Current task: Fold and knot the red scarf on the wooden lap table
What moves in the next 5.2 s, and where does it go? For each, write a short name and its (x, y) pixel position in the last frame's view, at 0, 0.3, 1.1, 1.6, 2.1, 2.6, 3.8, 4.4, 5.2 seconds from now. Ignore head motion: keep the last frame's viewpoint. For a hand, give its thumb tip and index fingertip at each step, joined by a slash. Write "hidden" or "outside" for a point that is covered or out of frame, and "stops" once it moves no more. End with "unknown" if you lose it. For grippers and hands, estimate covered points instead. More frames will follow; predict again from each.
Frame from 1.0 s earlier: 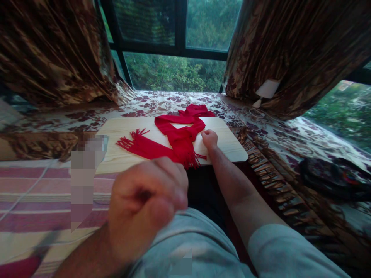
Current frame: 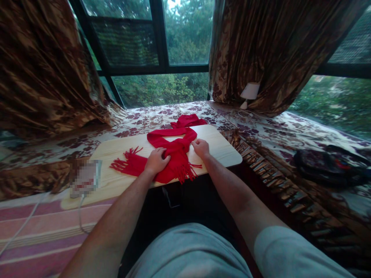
red fringed scarf: (175, 152) (174, 152) (168, 150) (169, 150) (169, 151) (169, 152) (174, 148) (173, 148) (172, 151)
left hand: (170, 156)/(167, 150) (169, 155)/(165, 152) (160, 153)/(161, 146) (160, 150)/(163, 145) (158, 149)/(156, 140) (150, 148)/(149, 142) (153, 150)/(149, 142) (162, 153)/(160, 144) (173, 155)/(166, 146)
right hand: (193, 142)/(194, 147) (184, 150)/(183, 152) (174, 157)/(167, 150) (174, 155)/(168, 152) (175, 152)/(173, 152) (176, 150)/(175, 151) (194, 147)/(194, 141) (185, 147)/(185, 147) (178, 148)/(175, 149)

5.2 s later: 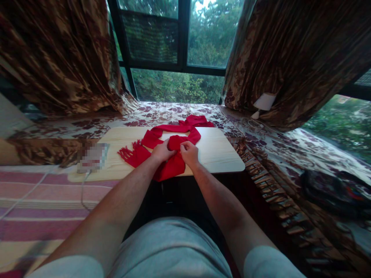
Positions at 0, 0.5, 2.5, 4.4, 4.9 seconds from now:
left hand: (177, 151)/(171, 141) (178, 153)/(171, 143) (173, 149)/(173, 147) (174, 150)/(175, 148) (175, 148)/(175, 148)
right hand: (182, 145)/(180, 145) (180, 142)/(180, 138) (186, 145)/(181, 141) unknown

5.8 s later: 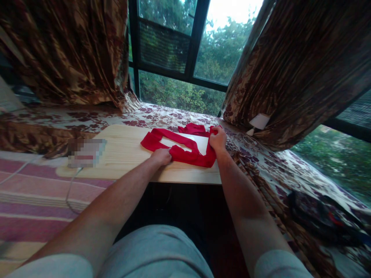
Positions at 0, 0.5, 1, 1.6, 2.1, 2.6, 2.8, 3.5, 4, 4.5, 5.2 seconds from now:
red fringed scarf: (183, 154) (178, 153) (176, 153) (175, 154) (186, 142) (184, 140) (183, 140) (183, 140) (183, 140) stops
left hand: (172, 157)/(173, 153) (173, 159)/(172, 152) (168, 160)/(171, 149) (157, 153)/(158, 146) (162, 156)/(155, 147) unknown
right hand: (214, 134)/(212, 129) (184, 147)/(185, 148) (179, 152)/(182, 157) (179, 156)/(182, 156) (194, 152)/(193, 150) (183, 152)/(187, 153) stops

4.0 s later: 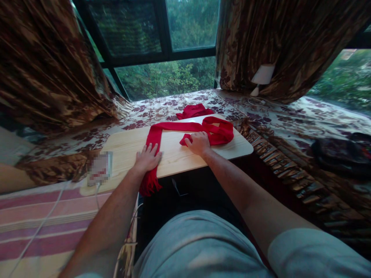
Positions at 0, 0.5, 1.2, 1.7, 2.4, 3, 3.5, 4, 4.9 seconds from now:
right hand: (186, 139)/(191, 139) (186, 139)/(191, 140) (186, 139)/(191, 139) (187, 139)/(191, 139) (192, 142)/(191, 140) (179, 136)/(180, 132) (184, 133)/(181, 133) stops

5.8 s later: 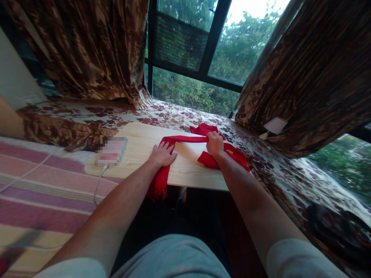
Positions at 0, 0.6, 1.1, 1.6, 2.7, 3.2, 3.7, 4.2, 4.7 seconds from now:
red fringed scarf: (197, 140) (197, 140) (194, 146) (194, 142) (185, 145) (186, 142) (191, 135) (194, 130) (201, 127)
left hand: (177, 153)/(173, 145) (174, 150)/(170, 144) (167, 146)/(169, 143) (169, 149)/(168, 146) (195, 133)/(193, 143) (191, 129)/(190, 131) (194, 122)/(193, 118) (196, 114)/(192, 118) (206, 115)/(202, 114)
right hand: (210, 139)/(207, 137) (214, 140)/(210, 139) (210, 148)/(207, 147) (214, 142)/(211, 139) (196, 142)/(191, 139) (197, 141)/(192, 135) (198, 140)/(194, 139) (189, 145)/(189, 148) (189, 140)/(189, 143)

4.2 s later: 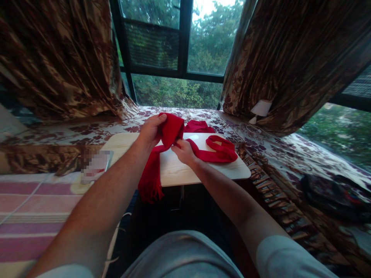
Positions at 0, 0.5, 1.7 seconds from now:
left hand: (168, 114)/(166, 118) (176, 113)/(174, 113) (161, 109)/(147, 90)
right hand: (172, 145)/(172, 148) (172, 140)/(173, 143) (186, 152)/(180, 151)

